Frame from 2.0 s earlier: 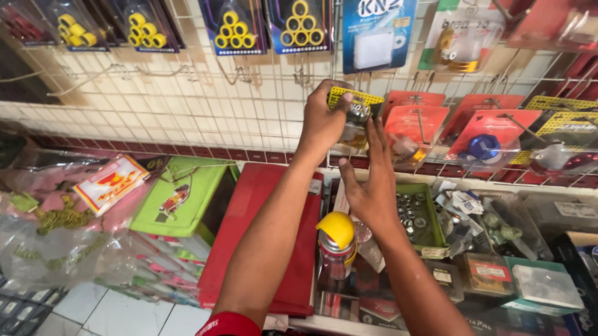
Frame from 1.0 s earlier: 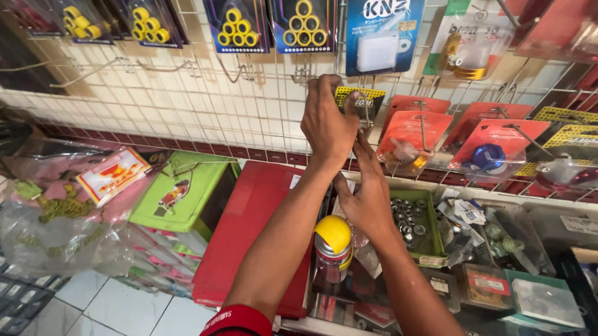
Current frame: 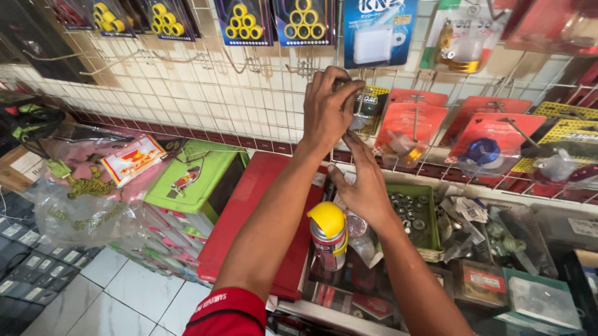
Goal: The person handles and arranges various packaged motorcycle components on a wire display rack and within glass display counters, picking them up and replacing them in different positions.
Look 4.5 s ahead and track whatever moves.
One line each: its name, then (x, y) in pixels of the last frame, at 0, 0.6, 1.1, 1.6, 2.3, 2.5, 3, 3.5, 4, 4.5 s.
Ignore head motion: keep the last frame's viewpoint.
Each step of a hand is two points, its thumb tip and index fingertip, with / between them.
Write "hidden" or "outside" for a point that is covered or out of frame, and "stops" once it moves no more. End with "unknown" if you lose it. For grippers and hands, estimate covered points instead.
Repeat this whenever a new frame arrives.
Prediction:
red HVS roller pack: hidden hidden hidden hidden hidden hidden outside outside (138, 248) (227, 144)
left hand: (352, 99)/(362, 84) (325, 140)/(331, 121) outside outside unknown
right hand: (332, 169)/(346, 134) (338, 185)/(346, 149) outside outside unknown

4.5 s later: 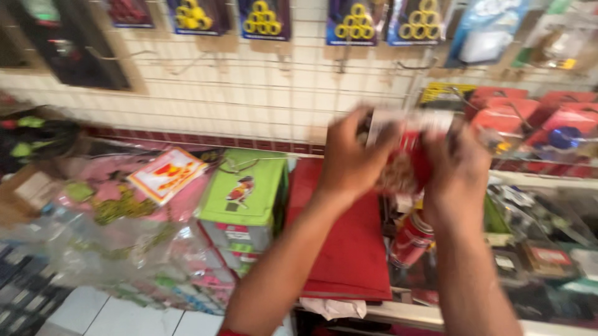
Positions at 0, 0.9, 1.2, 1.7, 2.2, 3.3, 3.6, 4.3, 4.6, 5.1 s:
red HVS roller pack: (406, 151) (400, 94) (405, 84) (400, 83) (413, 83) hidden hidden hidden hidden hidden
left hand: (400, 125)/(396, 121) (397, 69)/(391, 68) (394, 61)/(386, 53) (397, 74)/(372, 64) (499, 205)/(515, 165) outside outside outside unknown
right hand: (427, 136)/(424, 133) (426, 89)/(447, 54) (409, 106)/(405, 80) (400, 124)/(402, 87) (504, 226)/(513, 183) outside outside outside unknown

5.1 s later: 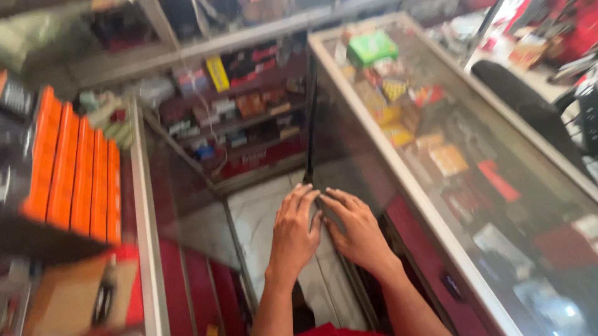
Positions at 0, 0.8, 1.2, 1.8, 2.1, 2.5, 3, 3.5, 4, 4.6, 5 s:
beige pack of orange rollers: hidden (355, 31) (355, 31) (352, 19) (343, 37) (348, 72) (383, 193) outside outside outside hidden
left hand: (319, 213)/(315, 191) (342, 89)/(344, 76) (347, 35)/(344, 19) (349, 24)/(344, 8) (330, 40)/(328, 20) (344, 53)/(352, 42) (405, 180)/(411, 179) outside outside unknown
right hand: (327, 221)/(322, 195) (368, 89)/(379, 84) (344, 44)/(351, 35) (332, 38)/(344, 33) (335, 48)/(357, 44) (334, 79)/(362, 74) (373, 188)/(391, 193) outside outside outside unknown

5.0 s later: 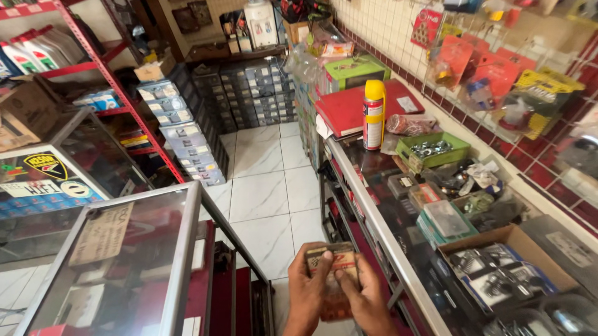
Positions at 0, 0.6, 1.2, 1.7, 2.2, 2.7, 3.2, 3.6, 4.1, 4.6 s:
beige pack of orange rollers: (334, 278) (312, 196) (287, 151) (294, 119) (315, 96) (331, 80) (350, 27) outside outside outside
left hand: (329, 252)/(332, 253) (310, 175)/(312, 180) (288, 136)/(289, 140) (294, 104)/(296, 107) (317, 81)/(320, 84) (336, 65)/(338, 68) (355, 8)/(367, 17) outside outside outside
right hand: (338, 271)/(336, 259) (319, 194)/(320, 186) (294, 151)/(297, 144) (301, 121)/(305, 116) (323, 103)/(325, 101) (342, 90)/(347, 88) (362, 34)/(368, 33) outside stops

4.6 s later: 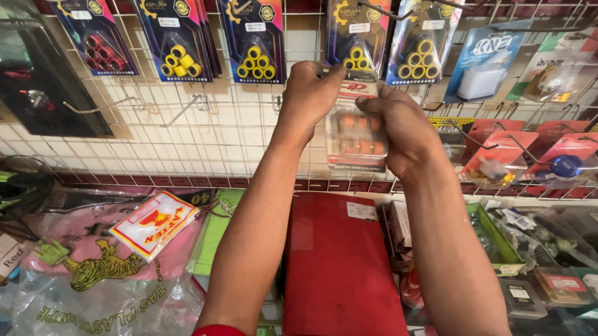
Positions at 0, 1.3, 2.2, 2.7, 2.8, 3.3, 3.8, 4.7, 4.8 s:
beige pack of orange rollers: (356, 123) (342, 139) (339, 129) (336, 126) stops
left hand: (342, 68)/(345, 84) (334, 107)/(331, 105) (339, 113)/(337, 96) (334, 108)/(339, 93) (333, 109)/(338, 94) (326, 132)/(327, 108) (321, 174)/(324, 147) outside outside
right hand: (361, 101)/(354, 85) (347, 131)/(363, 106) (339, 116)/(340, 106) (345, 129)/(344, 109) (344, 135)/(341, 110) (337, 145)/(339, 120) (331, 185)/(334, 155) outside outside

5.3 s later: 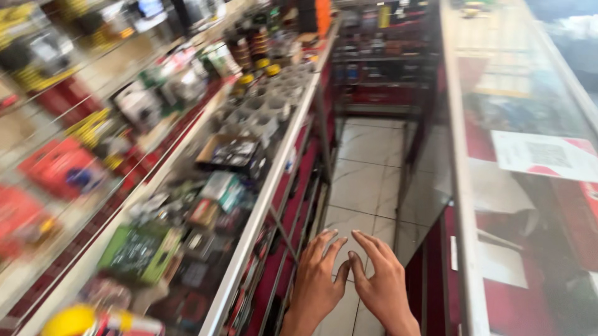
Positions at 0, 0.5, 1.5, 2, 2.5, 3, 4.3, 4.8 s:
left hand: (347, 263)/(342, 239) (347, 201)/(345, 182) (353, 115)/(354, 106) (374, 87)/(375, 79) (381, 58)/(381, 50) (380, 44)/(381, 37) (410, 5)/outside outside
right hand: (352, 254)/(355, 230) (374, 205)/(380, 191) (377, 107)/(383, 99) (397, 80)/(401, 75) (389, 57)/(395, 50) (386, 38)/(390, 33) outside outside

